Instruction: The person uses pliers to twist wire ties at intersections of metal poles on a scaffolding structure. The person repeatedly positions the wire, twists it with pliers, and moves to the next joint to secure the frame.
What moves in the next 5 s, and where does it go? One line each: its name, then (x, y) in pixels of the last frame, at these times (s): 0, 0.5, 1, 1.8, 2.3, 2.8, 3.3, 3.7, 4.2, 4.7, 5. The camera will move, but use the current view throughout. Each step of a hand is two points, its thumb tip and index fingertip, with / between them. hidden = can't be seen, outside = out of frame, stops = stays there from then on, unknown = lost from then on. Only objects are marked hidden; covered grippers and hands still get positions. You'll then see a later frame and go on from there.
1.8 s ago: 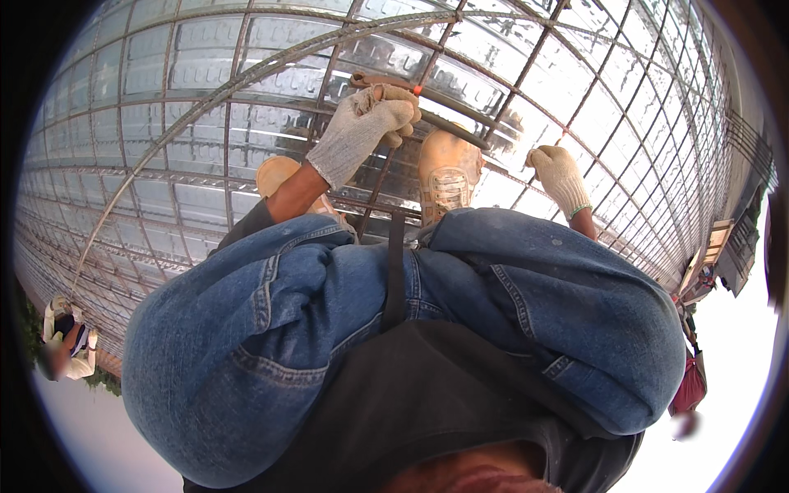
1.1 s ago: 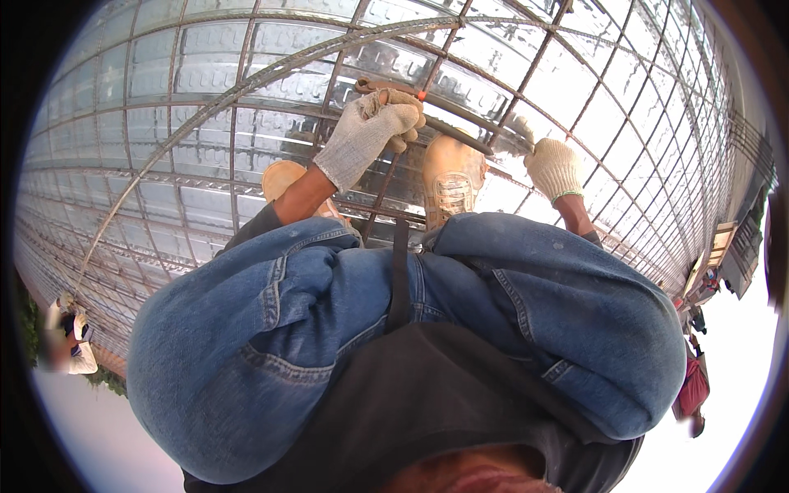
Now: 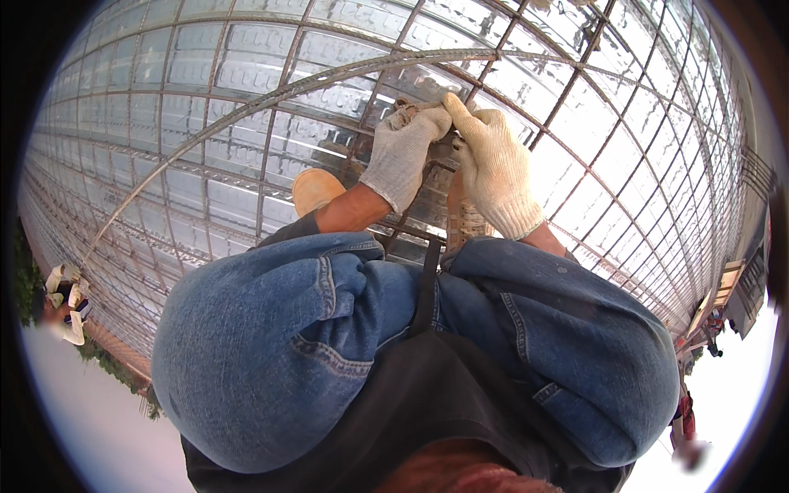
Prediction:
thin tie wire: (441, 105) (453, 110) (456, 123) (454, 38) (431, 63) (434, 50) (442, 71) (442, 72) (438, 67) stops
left hand: (441, 116)/(451, 110) (447, 114)/(455, 107) (425, 102)/(439, 103) (412, 94)/(413, 93) (429, 84)/(432, 93) (429, 79)/(434, 99) (435, 72)/(440, 96) (431, 73)/(436, 92) (436, 77)/(438, 100) (419, 51)/(430, 73) (415, 41)/(437, 62)
right hand: (464, 145)/(452, 98) (471, 143)/(461, 105) (473, 143)/(466, 116) (471, 30)/(470, 27) (441, 49)/(439, 55) (447, 40)/(454, 38) (451, 70)/(450, 54) (451, 87)/(450, 71) (445, 69)/(443, 57) (450, 132)/(441, 91) (445, 137)/(443, 109)

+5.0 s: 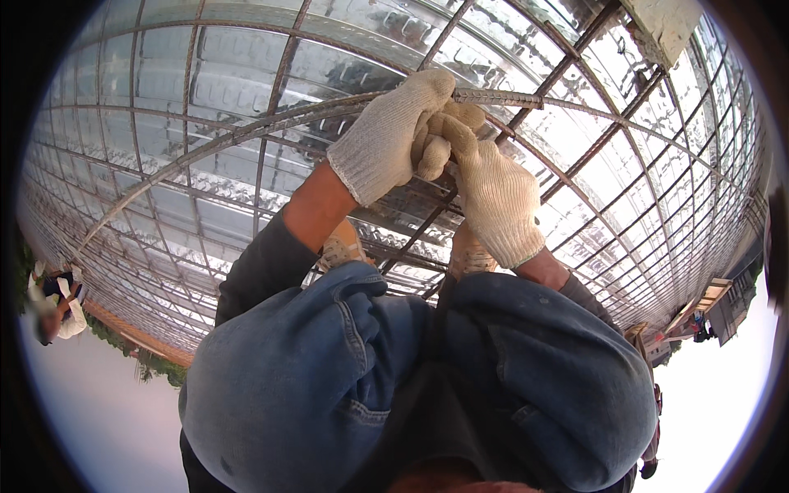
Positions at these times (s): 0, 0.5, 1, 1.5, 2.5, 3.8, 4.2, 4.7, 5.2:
pliers with orange bands: (458, 177) (448, 161) (439, 167) (439, 167) (439, 167) (449, 160) (446, 166) (486, 214) (517, 170)
thin tie wire: (457, 103) (449, 99) (461, 108) (444, 131) (459, 105) (454, 81) (452, 78) (452, 83) (455, 89)
left hand: (445, 76)/(465, 99) (429, 120)/(430, 91) (458, 117)/(460, 101) (445, 113)/(454, 97) (436, 126)/(450, 111) (446, 73)/(446, 40) (443, 70)/(444, 41) (443, 74)/(444, 44) (439, 71)/(445, 47)
right hand: (458, 172)/(460, 140) (459, 172)/(457, 119) (446, 180)/(451, 123) (457, 193)/(446, 146) (471, 113)/(470, 90) (436, 220)/(443, 166) (454, 214)/(467, 140) (480, 255)/(482, 193) (523, 204)/(519, 132)

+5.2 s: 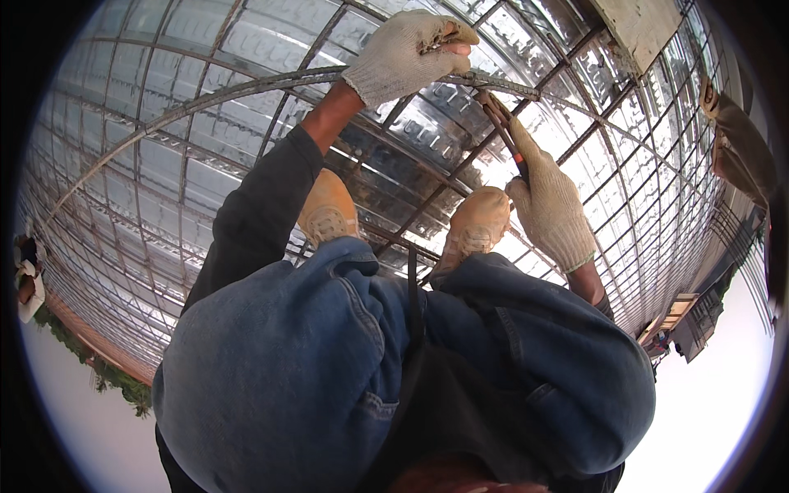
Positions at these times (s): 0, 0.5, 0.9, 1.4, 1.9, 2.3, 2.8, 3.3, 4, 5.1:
pliers with orange bands: (517, 154) (514, 142) (489, 145) (508, 153) (530, 140) (538, 132) (507, 150) (495, 150) (497, 157) (481, 151)
thin tie wire: (475, 76) (475, 76) (472, 77) (480, 109) (481, 116) (484, 101) (479, 89) (477, 84) stops
left hand: (467, 57)/(470, 43) (466, 67)/(468, 45) (460, 90)/(452, 71) (471, 133)/(474, 146) (488, 153)/(483, 168) (452, 201)/(449, 210) (419, 242)/(421, 242) (429, 271)/(431, 263) (519, 127)/(523, 139) (495, 116)/(502, 141)
right hand: (521, 184)/(520, 121) (518, 176)/(517, 130) (500, 176)/(473, 166) (505, 217)/(514, 183) (544, 171)/(551, 152) (548, 149)/(554, 144) (511, 193)/(500, 186) (498, 181)/(477, 181) (515, 210)/(505, 206) (497, 241)/(439, 210)

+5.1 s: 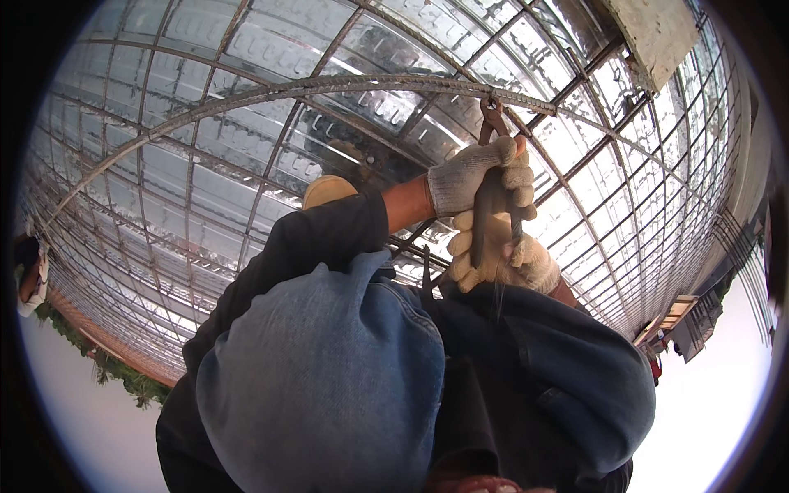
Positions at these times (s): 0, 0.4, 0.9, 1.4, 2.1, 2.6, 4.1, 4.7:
pliers with orange bands: (501, 176) (502, 175) (510, 172) (502, 178) (494, 182) (490, 164) (495, 169) (506, 174)
thin tie wire: (491, 95) (493, 95) (492, 93) (490, 96) (491, 98) (479, 87) (486, 95) (502, 191)
left hand: (511, 134)/(516, 157) (536, 155)/(519, 171) (544, 143)/(530, 162) (517, 137)/(524, 170) (523, 149)/(517, 163) (513, 130)/(511, 139) (517, 171)/(508, 169) (523, 183)/(520, 165)
right hand: (508, 257)/(452, 223) (533, 223)/(535, 188) (492, 236)/(523, 189) (511, 242)/(470, 210) (511, 239)/(481, 235) (479, 208)/(498, 195) (473, 217)/(468, 222) (512, 215)/(511, 192)

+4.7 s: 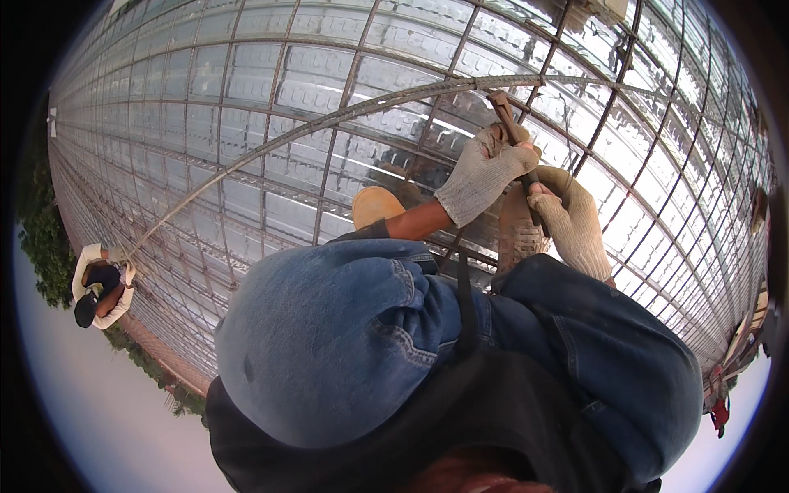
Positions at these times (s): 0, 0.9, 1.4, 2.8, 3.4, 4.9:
pliers with orange bands: (520, 154) (481, 158) (447, 108) (430, 91) (358, 73) (533, 165)
thin tie wire: (525, 174) (513, 194) (551, 126) (641, 106) (636, 105) (584, 96)
left hand: (532, 154)/(530, 142) (498, 149)/(505, 144) (486, 129)/(471, 113) (457, 104)/(440, 86) (373, 89)/(368, 66) (594, 100)/(581, 71)
right hand: (538, 192)/(537, 174) (520, 206)/(522, 196) (556, 158)/(537, 151) (665, 166)/(648, 139) (655, 133)/(645, 118) (588, 115)/(575, 117)

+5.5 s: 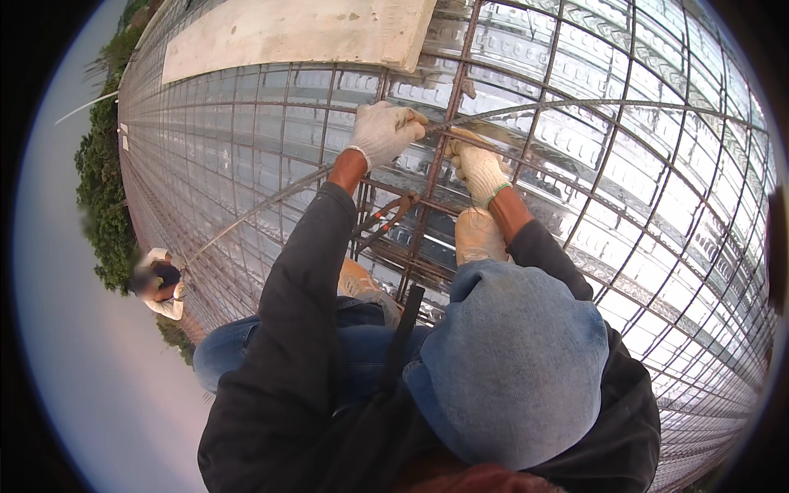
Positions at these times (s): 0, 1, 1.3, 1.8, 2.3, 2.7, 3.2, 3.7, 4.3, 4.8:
thin tie wire: (438, 133) (465, 87) (446, 115) (455, 119) (441, 138) (439, 138) (453, 133) (436, 147) (438, 134) hidden
left hand: (417, 133)/(418, 126) (441, 140)/(443, 147) (444, 135)/(450, 142) (451, 140)/(454, 155) (435, 138)/(443, 138) (433, 143)/(434, 127) (451, 125)/(448, 117) (440, 144)/(432, 119) (425, 149)/(419, 138) (464, 95)/(451, 98)
right hand: (452, 145)/(443, 144) (490, 87)/(491, 80) (458, 102)/(459, 100) (466, 105)/(477, 100) (449, 147)/(452, 143) (451, 156)/(451, 143) (447, 173)/(450, 157) (445, 167)/(446, 151) (448, 130)/(451, 123) (461, 129)/(475, 122)

